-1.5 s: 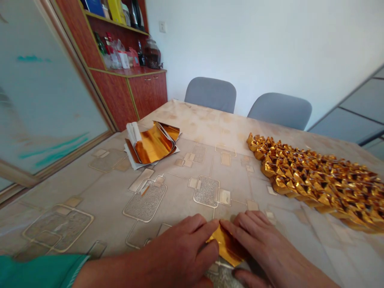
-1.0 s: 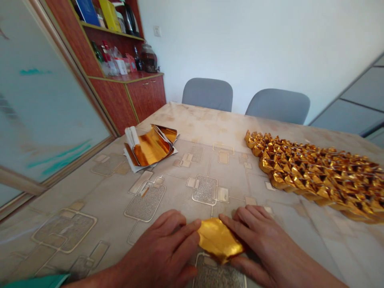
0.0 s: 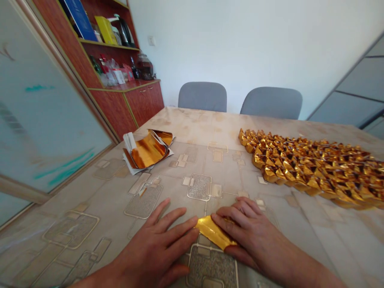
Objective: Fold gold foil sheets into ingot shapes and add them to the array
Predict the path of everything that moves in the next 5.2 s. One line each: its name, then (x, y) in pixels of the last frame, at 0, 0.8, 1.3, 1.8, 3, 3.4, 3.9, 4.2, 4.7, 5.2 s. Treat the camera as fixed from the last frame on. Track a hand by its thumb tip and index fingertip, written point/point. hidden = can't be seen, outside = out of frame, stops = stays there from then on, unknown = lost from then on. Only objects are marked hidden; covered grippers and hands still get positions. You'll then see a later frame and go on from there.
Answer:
folded gold foil piece: (214, 232) (217, 222) (233, 233) (222, 225) (223, 221) (221, 221) (218, 221) (218, 223) (219, 224) (216, 231)
left hand: (182, 260)/(200, 235) (219, 284)/(228, 242) outside/(238, 248) (217, 253)/(224, 236) (216, 245)/(227, 238) (213, 249)/(225, 239) (211, 276)/(222, 236) (216, 270)/(223, 241) (218, 225)/(215, 220) (219, 222)/(218, 211)
right hand: (224, 248)/(211, 222) (228, 238)/(225, 242) (249, 244)/(241, 244) (236, 231)/(232, 236) (228, 213)/(229, 213) (227, 214)/(228, 215) (222, 218)/(227, 216) (223, 216)/(227, 216) (228, 211)/(228, 216) (222, 213)/(225, 217)

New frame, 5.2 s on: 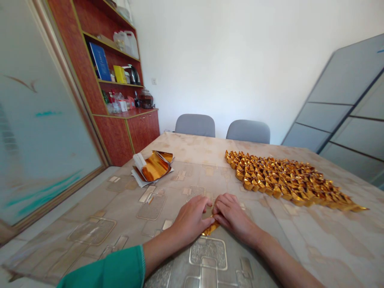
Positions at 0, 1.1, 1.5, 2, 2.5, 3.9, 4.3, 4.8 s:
folded gold foil piece: (210, 228) (216, 220) (214, 220) (214, 222) (215, 215) (208, 190) (205, 188) (208, 193)
left hand: (212, 220)/(211, 212) (208, 240)/(220, 233) (213, 227)/(214, 224) (210, 227)/(212, 218) (212, 224)/(211, 220) (208, 190)/(205, 193) (204, 187)/(201, 189) (208, 192)/(203, 193)
right hand: (214, 213)/(216, 216) (220, 221)/(222, 218) (222, 219)/(219, 214) (227, 220)/(219, 214) (223, 214)/(223, 215) (214, 192)/(217, 199) (219, 193)/(215, 184) (217, 204)/(212, 202)

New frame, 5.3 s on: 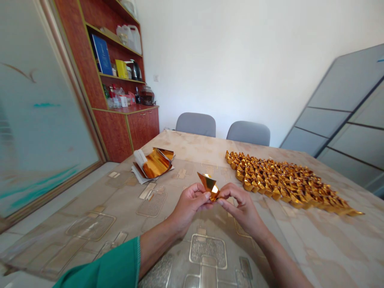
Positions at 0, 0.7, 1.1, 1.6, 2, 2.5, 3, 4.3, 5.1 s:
folded gold foil piece: (211, 187) (212, 188) (211, 187) (211, 188) (209, 189) (209, 190) (212, 192) (215, 188) (213, 199)
left hand: (213, 193)/(207, 195) (214, 196)/(210, 195) (215, 196)/(212, 194) (216, 197)/(214, 196) (215, 195)/(214, 191) (214, 195)/(213, 194) (216, 198)/(214, 197) (212, 199)/(217, 197) (210, 199)/(210, 202)
right hand: (218, 200)/(220, 202) (218, 196)/(222, 203) (220, 196)/(223, 204) (216, 198)/(219, 204) (216, 198)/(219, 201) (216, 198)/(220, 199) (214, 199)/(221, 192) (216, 198)/(222, 189) (218, 199)/(218, 198)

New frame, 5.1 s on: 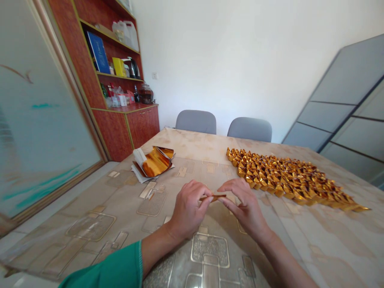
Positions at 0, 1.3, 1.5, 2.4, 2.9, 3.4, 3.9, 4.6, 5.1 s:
folded gold foil piece: (214, 197) (208, 192) (211, 199) (213, 196) (213, 188) (213, 189) (214, 190) (212, 190) (215, 191)
left hand: (211, 197)/(211, 200) (207, 186)/(205, 187) (210, 190)/(209, 191) (212, 195)/(207, 193) (215, 195)/(208, 195) (216, 196)/(211, 194) (219, 199)/(212, 199) (215, 195)/(210, 195) (218, 197)/(213, 198)
right hand: (219, 197)/(219, 196) (224, 196)/(220, 177) (216, 208)/(207, 199) (218, 207)/(215, 207) (218, 194)/(221, 200) (221, 193)/(223, 197) (220, 193)/(223, 200) (219, 198)/(221, 199) (222, 194)/(225, 199)

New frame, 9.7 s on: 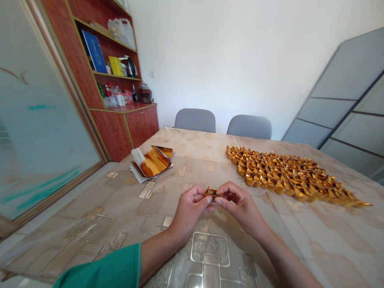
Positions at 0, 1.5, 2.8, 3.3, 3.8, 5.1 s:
right hand: (216, 197)/(221, 197) (217, 196)/(220, 195) (220, 194)/(223, 197) (219, 196)/(223, 198) (220, 197)/(223, 189) (217, 197)/(223, 201)

